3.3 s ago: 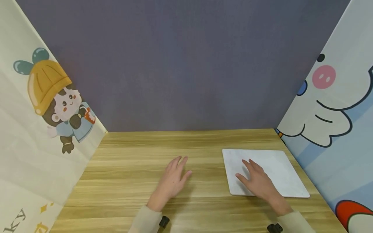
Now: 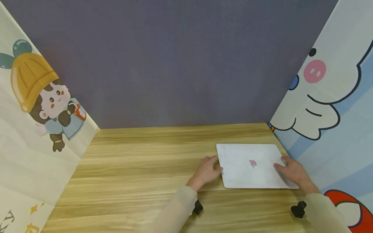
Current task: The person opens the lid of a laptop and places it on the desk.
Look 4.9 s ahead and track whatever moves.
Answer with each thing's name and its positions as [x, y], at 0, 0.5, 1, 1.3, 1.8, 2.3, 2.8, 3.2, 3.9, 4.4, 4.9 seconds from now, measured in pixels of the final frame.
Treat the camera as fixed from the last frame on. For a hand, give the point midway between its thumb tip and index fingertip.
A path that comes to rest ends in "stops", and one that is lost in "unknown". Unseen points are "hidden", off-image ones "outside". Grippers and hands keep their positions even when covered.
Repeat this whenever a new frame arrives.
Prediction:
silver laptop: [254, 164] [254, 164] [254, 164] [254, 164] [254, 164] [254, 164] [253, 165] [253, 166] [249, 166] [242, 164] [234, 164]
left hand: [222, 163] [224, 163] [229, 165] [229, 165] [232, 165] [228, 162] [223, 163] [222, 163] [218, 162] [211, 159] [203, 159]
right hand: [283, 162] [282, 163] [282, 163] [281, 163] [282, 163] [284, 164] [284, 166] [285, 166] [282, 166] [275, 165] [267, 165]

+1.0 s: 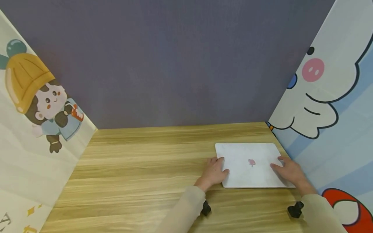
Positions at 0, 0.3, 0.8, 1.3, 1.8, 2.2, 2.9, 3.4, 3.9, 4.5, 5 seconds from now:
silver laptop: [253, 164] [253, 164] [253, 164] [253, 163] [252, 164] [251, 166] [248, 165] [240, 164] [233, 164] [222, 164] [213, 164]
left hand: [228, 165] [228, 164] [230, 164] [227, 162] [221, 162] [221, 163] [217, 162] [209, 158] [201, 159] [190, 160] [182, 161]
right hand: [280, 162] [279, 163] [280, 162] [282, 163] [283, 165] [283, 166] [280, 165] [273, 164] [265, 164] [253, 162] [245, 161]

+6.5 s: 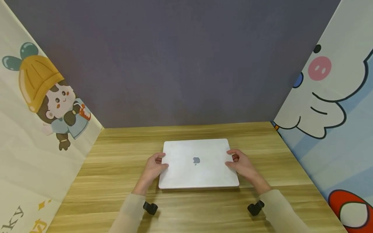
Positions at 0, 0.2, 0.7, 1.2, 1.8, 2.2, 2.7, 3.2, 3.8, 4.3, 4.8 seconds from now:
left hand: [167, 161] [166, 162] [165, 163] [164, 164] [164, 164] [165, 165] [165, 165] [164, 166] [164, 171] [166, 174] [166, 176]
right hand: [228, 159] [227, 160] [225, 161] [223, 162] [224, 163] [224, 164] [224, 166] [225, 167] [225, 173] [222, 180] [222, 181]

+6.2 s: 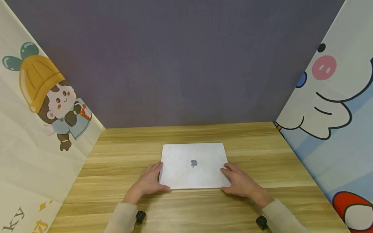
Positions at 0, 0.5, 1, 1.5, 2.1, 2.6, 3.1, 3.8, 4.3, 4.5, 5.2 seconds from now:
silver laptop: hidden [194, 165] [194, 165] [194, 165] [194, 164] [196, 164] [190, 175] [186, 170] stops

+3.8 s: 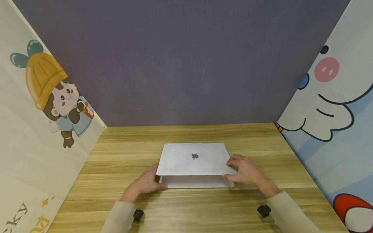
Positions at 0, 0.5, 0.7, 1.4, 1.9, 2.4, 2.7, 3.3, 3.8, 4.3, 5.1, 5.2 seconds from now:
right hand: [227, 173] [229, 171] [229, 169] [229, 162] [229, 159] [229, 155] [229, 153] [229, 148] [229, 145] [229, 143] [229, 139] [229, 139]

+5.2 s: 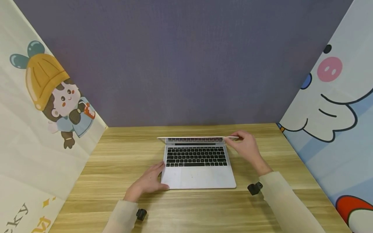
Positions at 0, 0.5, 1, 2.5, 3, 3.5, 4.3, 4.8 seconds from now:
right hand: [229, 139] [229, 137] [229, 136] [228, 132] [228, 131] [228, 130] stops

